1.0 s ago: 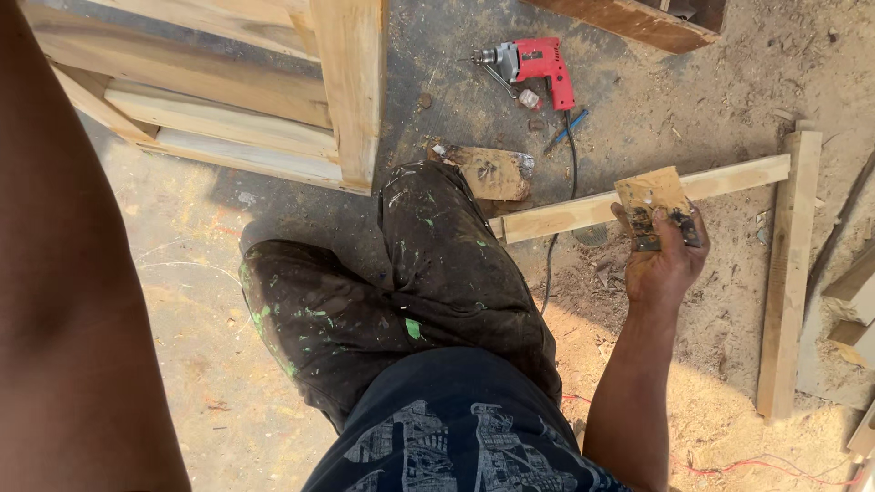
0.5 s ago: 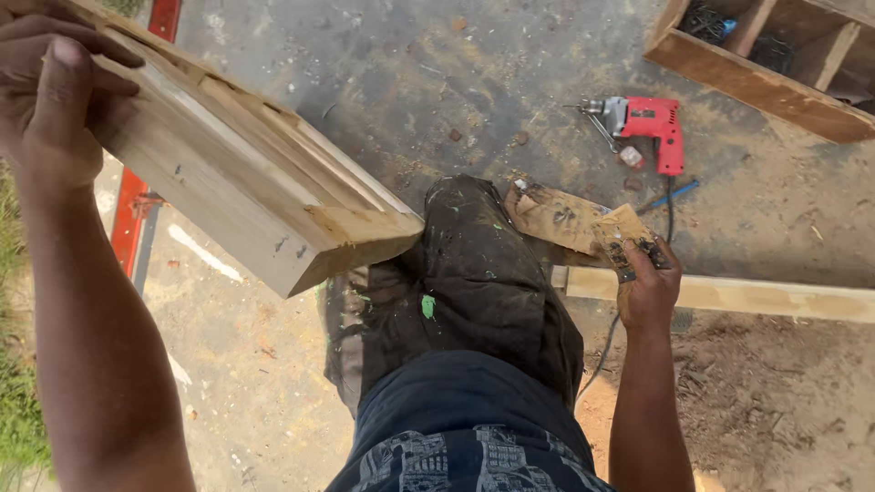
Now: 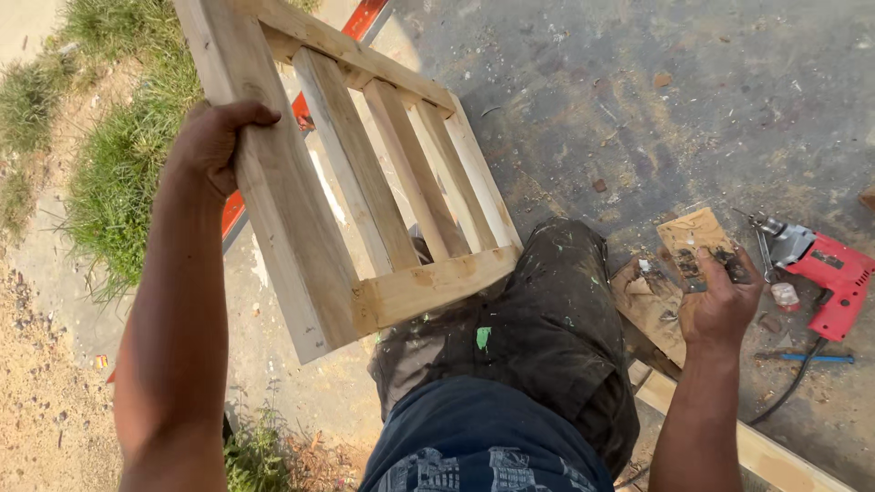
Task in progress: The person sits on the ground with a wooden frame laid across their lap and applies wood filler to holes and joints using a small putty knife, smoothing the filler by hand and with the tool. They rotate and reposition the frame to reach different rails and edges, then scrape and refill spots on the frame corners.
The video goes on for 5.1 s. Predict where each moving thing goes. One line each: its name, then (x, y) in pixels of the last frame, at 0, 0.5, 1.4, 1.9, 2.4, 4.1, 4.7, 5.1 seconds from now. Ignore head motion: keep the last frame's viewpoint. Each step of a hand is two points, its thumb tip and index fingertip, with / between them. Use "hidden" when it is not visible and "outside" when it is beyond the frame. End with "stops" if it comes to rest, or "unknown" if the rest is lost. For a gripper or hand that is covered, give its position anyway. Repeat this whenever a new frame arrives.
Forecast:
slatted wooden frame: (362, 171) (484, 129) hidden hidden (473, 84) (488, 127) stops
filler-covered putty knife: (700, 247) (688, 287) (587, 233) (570, 231) (577, 117) hidden hidden (598, 72)
left hand: (272, 103)/(254, 100) (422, 80)/(422, 26) unknown
right hand: (701, 257)/(707, 242) (699, 293)/(702, 284) (591, 238)/(587, 230) (575, 236)/(569, 230) (585, 119)/(573, 112) (604, 61)/(618, 61) (605, 88)/(609, 88) (607, 71)/(599, 70)

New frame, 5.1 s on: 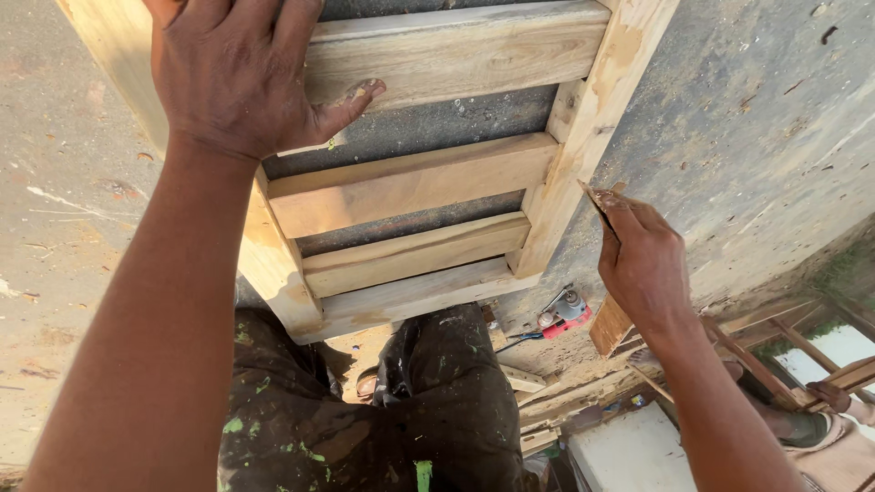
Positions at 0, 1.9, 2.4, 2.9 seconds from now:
slatted wooden frame: (403, 130) (383, 214) stops
filler-covered putty knife: (596, 202) (507, 354) (481, 319) (488, 308)
right hand: (608, 224)/(600, 203) (512, 367)/(515, 354) (477, 331)/(480, 325) (496, 318)/(488, 307)

